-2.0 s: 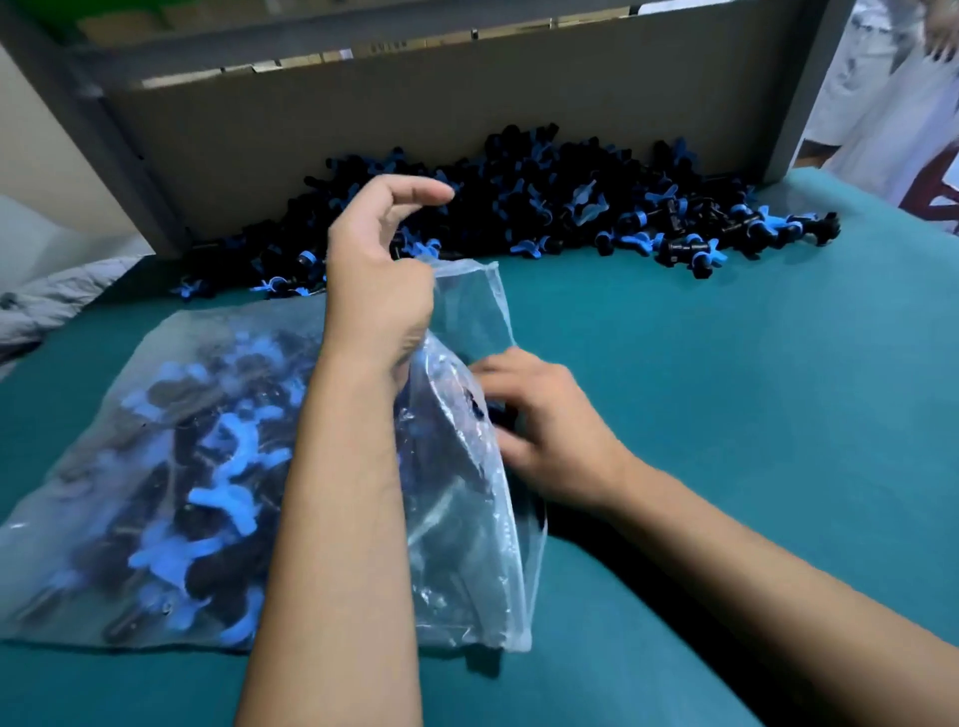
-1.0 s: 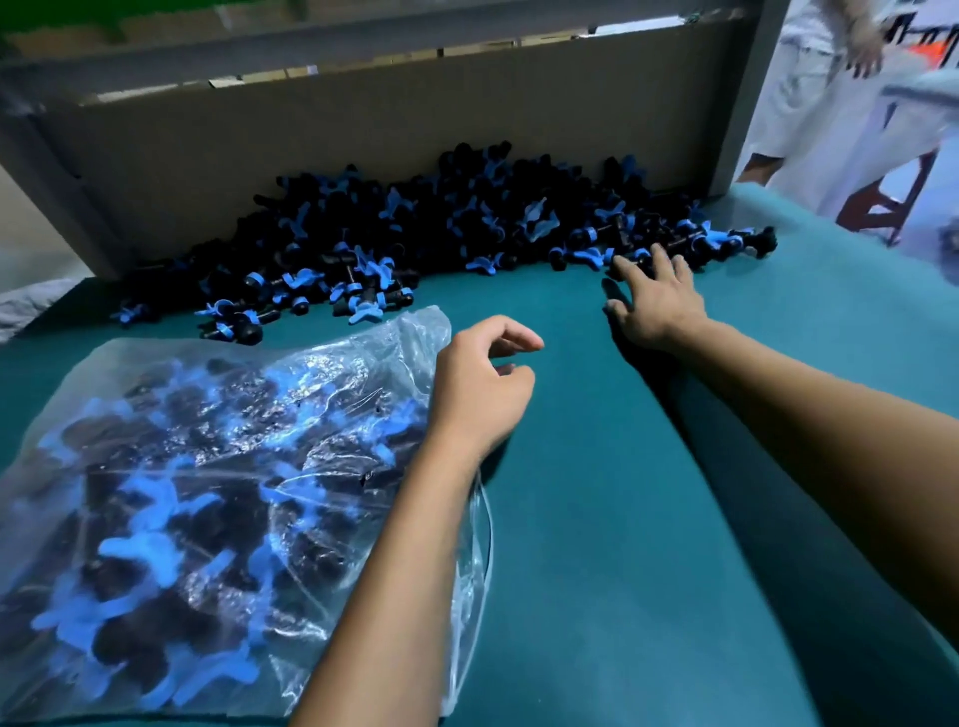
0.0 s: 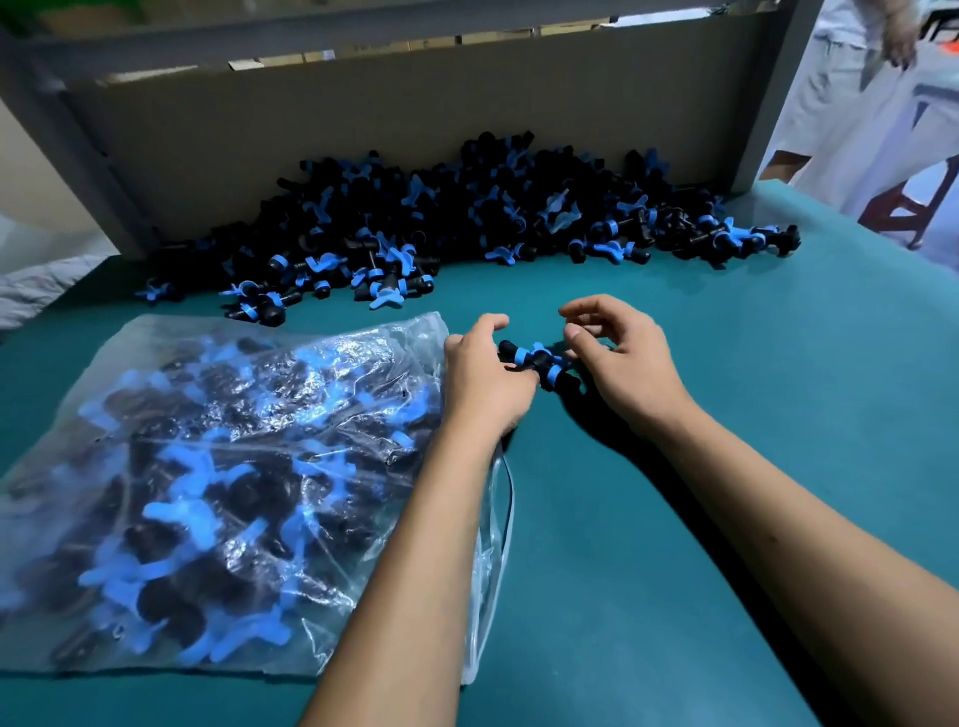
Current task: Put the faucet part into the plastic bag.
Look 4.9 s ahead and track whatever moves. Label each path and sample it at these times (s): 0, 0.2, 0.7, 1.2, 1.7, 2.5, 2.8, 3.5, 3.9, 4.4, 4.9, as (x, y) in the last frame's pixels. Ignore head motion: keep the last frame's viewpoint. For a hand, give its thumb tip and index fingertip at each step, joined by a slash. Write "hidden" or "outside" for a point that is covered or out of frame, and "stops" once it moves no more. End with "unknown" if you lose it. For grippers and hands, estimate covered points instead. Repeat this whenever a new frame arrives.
black faucet part with blue handle: (542, 363) (522, 337) (534, 332) (545, 322) (562, 318) (571, 299) (529, 332) hidden hidden hidden hidden
left hand: (533, 369)/(508, 315) (510, 345)/(483, 302) (522, 329)/(513, 318) (515, 324)/(508, 307) (528, 314)/(513, 316) (439, 365)/(447, 279) (374, 306)/(408, 222) (434, 343)/(475, 306) (530, 351)/(552, 326) (512, 349)/(534, 327) (511, 352)/(531, 332)
right hand: (571, 328)/(562, 316) (568, 319)/(576, 319) (554, 334)/(558, 329) (585, 311)/(585, 312) (594, 305)/(597, 306) (593, 308)/(574, 319) (541, 353)/(545, 335) (509, 348)/(474, 348) (600, 287)/(618, 260) (607, 297)/(621, 292) (611, 308)/(620, 294)

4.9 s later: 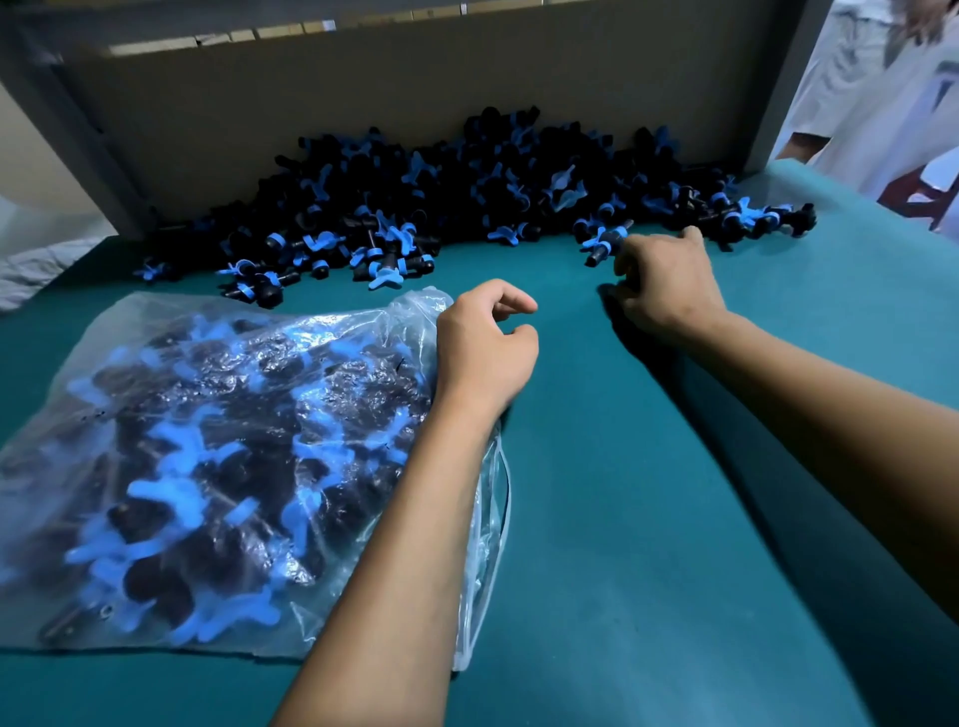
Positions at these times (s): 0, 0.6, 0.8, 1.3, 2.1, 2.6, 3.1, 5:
clear plastic bag of faucet parts: (252, 472) (252, 472) (252, 472) (252, 472) (252, 472) (252, 472) (252, 472) (220, 462)
black faucet part with blue handle: (671, 231) (572, 308) (570, 320) (572, 306) (553, 302) (551, 303) (550, 290) hidden
left hand: (513, 332)/(533, 311) (540, 307)/(524, 293) (544, 324)/(536, 318) (553, 331)/(546, 324) (512, 309)/(509, 298) (518, 309)/(504, 306) (546, 287)/(521, 306) (414, 260)/(468, 171)
right hand: (617, 288)/(627, 274) (588, 281)/(569, 287) (582, 286)/(565, 299) (589, 286)/(568, 287) (578, 295)/(577, 296) (592, 289)/(597, 284) (546, 323)/(578, 293) unknown

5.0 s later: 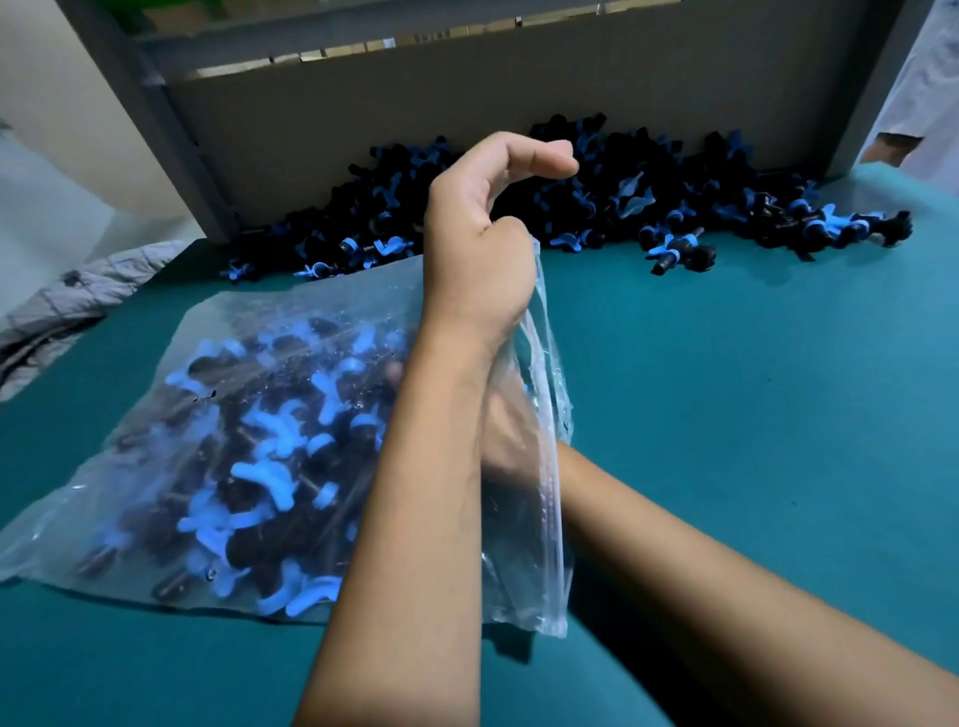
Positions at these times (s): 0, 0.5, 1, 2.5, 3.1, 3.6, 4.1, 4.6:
clear plastic bag of faucet parts: (315, 450) (307, 443) (333, 439) (332, 452) stops
black faucet part with blue handle: (679, 252) (679, 252) (679, 252) (601, 318) (592, 312) (609, 302) (600, 301) (583, 310)
left hand: (499, 266)/(558, 180) (511, 239)/(555, 137) (520, 269)/(568, 199) (587, 324)/(577, 309) (579, 317)/(572, 301) (573, 310)/(566, 298) (591, 302)/(567, 314) (581, 292)/(564, 314)

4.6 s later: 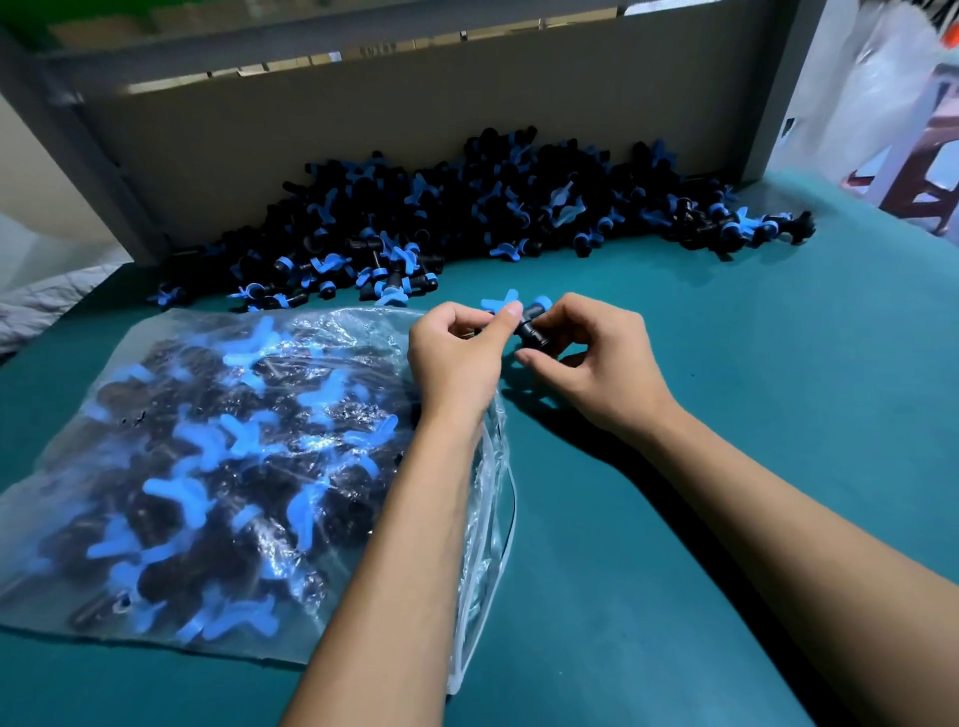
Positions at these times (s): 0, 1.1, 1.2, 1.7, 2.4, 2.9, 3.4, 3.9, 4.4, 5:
black faucet part with blue handle: (517, 319) (485, 348) (446, 368) hidden hidden hidden hidden hidden hidden hidden
black faucet part with blue handle: hidden hidden hidden hidden hidden hidden hidden (527, 295) (554, 338) (538, 327)
black faucet part with blue handle: hidden hidden hidden hidden hidden (520, 253) (515, 250) (509, 279) (535, 287) (535, 287)
black faucet part with blue handle: hidden hidden hidden hidden hidden hidden hidden (556, 241) (598, 280) (598, 280)
left hand: (511, 303)/(495, 324) (406, 312)/(446, 223) (405, 305)/(442, 213) (436, 313)/(476, 263) (474, 343)/(488, 331) (473, 343)/(490, 331) (478, 346)/(495, 334) (477, 346)/(493, 335) (509, 310)/(506, 301) (519, 330)/(511, 330)
right hand: (525, 353)/(544, 339) (508, 373)/(515, 345) (469, 388)/(473, 366) (433, 370)/(433, 382) (503, 289)/(508, 202) (544, 304)/(566, 291) (550, 279)/(494, 236) (541, 301)/(508, 291) (553, 335)/(547, 309) (570, 327)/(565, 308)

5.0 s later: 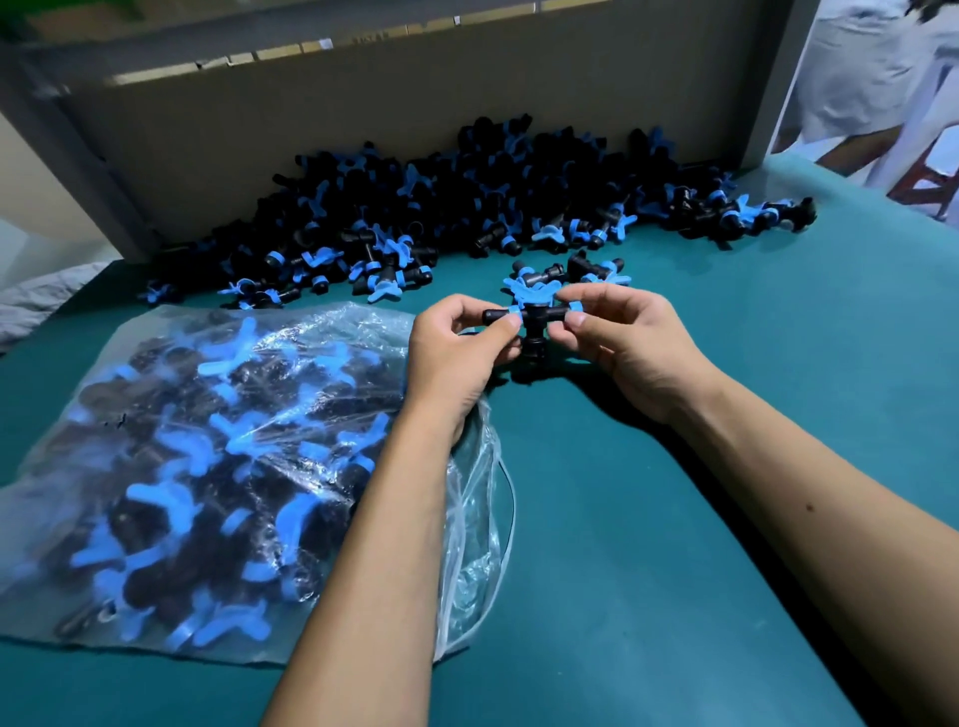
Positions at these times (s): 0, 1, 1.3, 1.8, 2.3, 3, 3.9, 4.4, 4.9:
black faucet part with blue handle: (533, 319) (539, 312) (546, 306) (557, 286) (512, 326) hidden hidden hidden hidden
black faucet part with blue handle: (532, 279) (532, 279) (532, 279) (532, 279) (532, 279) (532, 279) (544, 295) (534, 326) (541, 312)
left hand: (515, 323)/(506, 323) (519, 334)/(519, 324) (511, 313)/(505, 318) (513, 350)/(499, 304) (408, 332)/(462, 244) (433, 300)/(491, 208) (490, 331)/(492, 303) (519, 337)/(509, 318) (497, 324)/(495, 314)
right hand: (567, 319)/(562, 300) (552, 320)/(560, 306) (580, 289)/(598, 300) (581, 293)/(574, 306) (536, 336)/(545, 317) (403, 410)/(384, 368) (567, 307)/(570, 307) (559, 320)/(555, 319) (585, 303)/(586, 297)

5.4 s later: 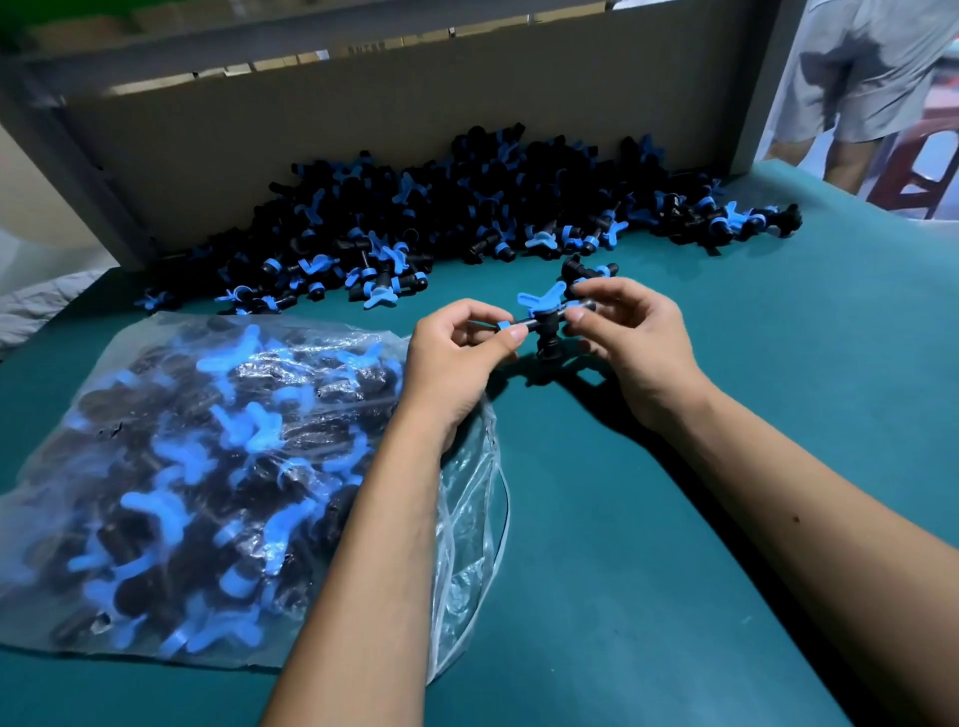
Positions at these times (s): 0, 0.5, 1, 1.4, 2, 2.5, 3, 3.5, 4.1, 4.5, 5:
black faucet part with blue handle: (545, 319) (537, 312) (566, 292) (480, 338) hidden hidden hidden hidden hidden hidden hidden
black faucet part with blue handle: (589, 273) (589, 273) (589, 273) (589, 273) (589, 273) (589, 273) (558, 329) (538, 334) (539, 331) (537, 317) (545, 322)
left hand: (522, 334)/(511, 327) (535, 311)/(511, 326) (433, 367)/(466, 303) (404, 320)/(447, 231) (453, 316)/(494, 258) (472, 343)/(496, 317) (472, 350)/(495, 320) (522, 336)/(506, 324) (524, 348)/(516, 333) (496, 326)/(493, 323) (521, 339)/(512, 339)
right hand: (567, 316)/(575, 296) (532, 344)/(554, 320) (596, 309)/(576, 310) (506, 354)/(509, 331) (452, 403)/(446, 419) (579, 329)/(575, 276) (562, 339)/(550, 309) (551, 320)/(546, 329) (551, 340)/(561, 322) (578, 306)/(583, 306) (560, 317)/(568, 314)

